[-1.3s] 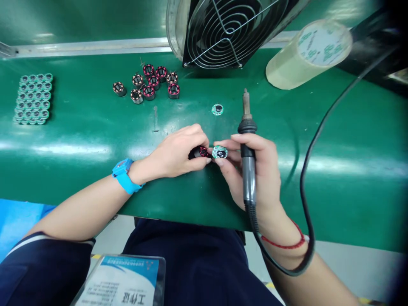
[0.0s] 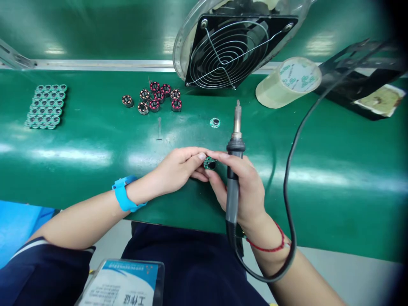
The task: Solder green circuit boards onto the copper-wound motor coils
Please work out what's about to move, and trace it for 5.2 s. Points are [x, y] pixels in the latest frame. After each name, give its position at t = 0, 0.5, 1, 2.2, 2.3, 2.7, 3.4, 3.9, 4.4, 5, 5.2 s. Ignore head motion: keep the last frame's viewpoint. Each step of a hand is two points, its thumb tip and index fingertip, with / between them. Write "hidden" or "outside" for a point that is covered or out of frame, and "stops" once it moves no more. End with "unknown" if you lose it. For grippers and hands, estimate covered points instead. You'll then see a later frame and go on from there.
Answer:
soldering iron: [234, 170] [248, 168] [252, 167] [233, 170] [244, 168] [239, 173] [240, 171] [227, 171] [229, 169] [225, 166] [219, 164]
red-wound motor coil: [201, 162] [134, 118] hidden [124, 98] stops
round green circuit board: [209, 163] [138, 116] hidden [121, 94] stops
copper-wound motor coil: [128, 101] [128, 101] [127, 102] [215, 168] [221, 165] [217, 167] [217, 167] [213, 169] [214, 167] [211, 163] [207, 161]
left hand: [206, 156]/[219, 162] [136, 121]/[140, 117] [132, 107]/[130, 99] [211, 167]/[196, 172] [211, 167]/[197, 173] [213, 165]/[206, 163] [210, 160]/[199, 171] [204, 147]/[195, 158] [201, 148]/[191, 157] [186, 133]/[179, 144] [188, 131]/[185, 137]
right hand: [208, 170]/[212, 155] [216, 171]/[236, 148] [220, 171]/[236, 148] [208, 175]/[214, 155] [212, 172]/[228, 151] [207, 174]/[221, 151] [205, 175]/[224, 152] [200, 173]/[211, 156] [200, 173]/[212, 153] [201, 167]/[206, 150] [198, 169]/[204, 149]

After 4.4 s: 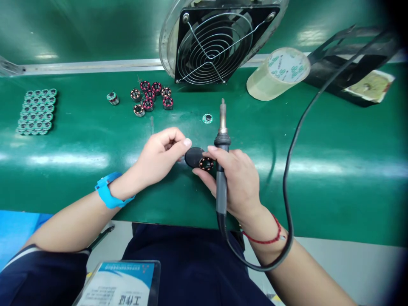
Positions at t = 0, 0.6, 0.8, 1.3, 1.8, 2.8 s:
soldering iron: [222, 164] [218, 162] [213, 160] [259, 151] [255, 162] [237, 159]
copper-wound motor coil: [207, 163] [203, 159] [199, 158] [207, 160] [207, 160] [198, 158]
round green circuit board: [208, 118] [208, 118] [208, 118] [209, 118] [230, 152] [210, 157]
left hand: [193, 145]/[184, 155] [178, 131]/[171, 142] [180, 129]/[177, 135] [206, 121]/[208, 116] [227, 152]/[228, 137] [196, 162]/[196, 155]
right hand: [194, 170]/[204, 150] [195, 164]/[199, 147] [192, 166]/[197, 146] [232, 153]/[247, 130] [226, 165]/[246, 143] [210, 165]/[223, 137]

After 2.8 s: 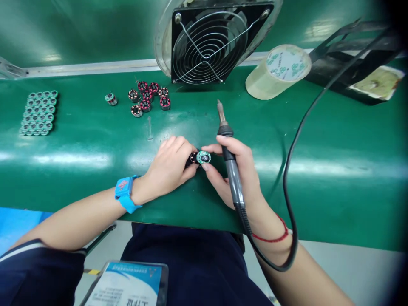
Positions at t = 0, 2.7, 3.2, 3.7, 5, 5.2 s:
soldering iron: [231, 159] hidden hidden [250, 183] [290, 116] [253, 147]
left hand: [192, 162]/[192, 156] [188, 155]/[188, 160] stops

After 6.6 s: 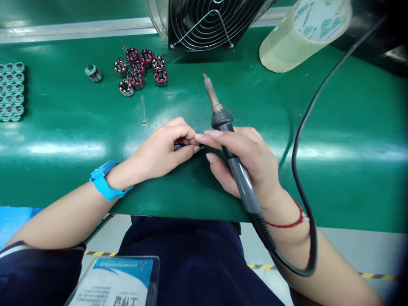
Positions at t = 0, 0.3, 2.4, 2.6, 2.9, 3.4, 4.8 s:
soldering iron: [234, 157] [232, 159] [271, 163] [268, 148] [216, 148] [219, 143] [231, 157]
left hand: [195, 146]/[194, 150] [188, 144]/[191, 148] [183, 142]/[184, 151] [184, 143]/[185, 150] [183, 143]/[184, 150] [183, 150]/[183, 154] [190, 146]/[191, 150]
right hand: [209, 156]/[204, 137] [211, 154]/[200, 138] [285, 171]/[260, 144] [240, 151]/[248, 113] [203, 154]/[193, 130] [192, 154]/[195, 126] [208, 156]/[198, 136]

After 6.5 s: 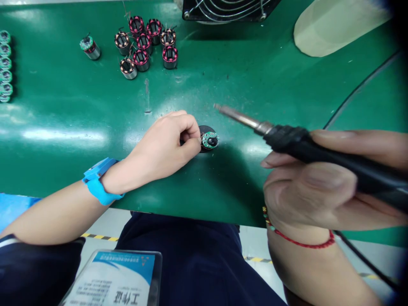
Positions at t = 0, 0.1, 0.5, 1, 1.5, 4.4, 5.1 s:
copper-wound motor coil: [205, 143] [205, 143] [202, 141] [199, 136] [203, 124] [70, 55] [70, 55]
round green circuit board: [210, 140] [211, 140] [212, 140] [221, 136] [222, 124] [65, 50] [65, 50]
panel of green circuit boards: [5, 67] [5, 67] [5, 67] [5, 67] [5, 67] outside outside
left hand: [190, 140]/[193, 148] [190, 140]/[194, 148] [191, 139]/[195, 144] [207, 142]/[202, 140] [209, 131]/[209, 119] [16, 98]/[3, 93] outside

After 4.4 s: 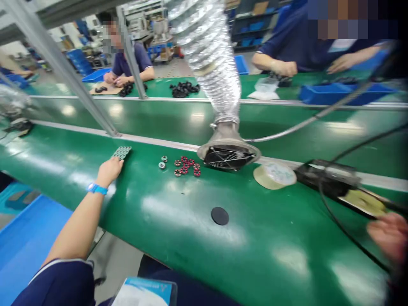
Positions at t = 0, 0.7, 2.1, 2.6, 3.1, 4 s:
soldering iron: [354, 190] [354, 190] [354, 190] [403, 211] [382, 187] [284, 181]
panel of green circuit boards: [121, 154] [117, 158] [122, 179] stops
panel of green circuit boards: hidden hidden [154, 184] [150, 183] [154, 187] [164, 199]
left hand: [123, 167]/[119, 164] [106, 164]/[110, 166] [135, 194]/[128, 183] [150, 185]/[138, 179] unknown

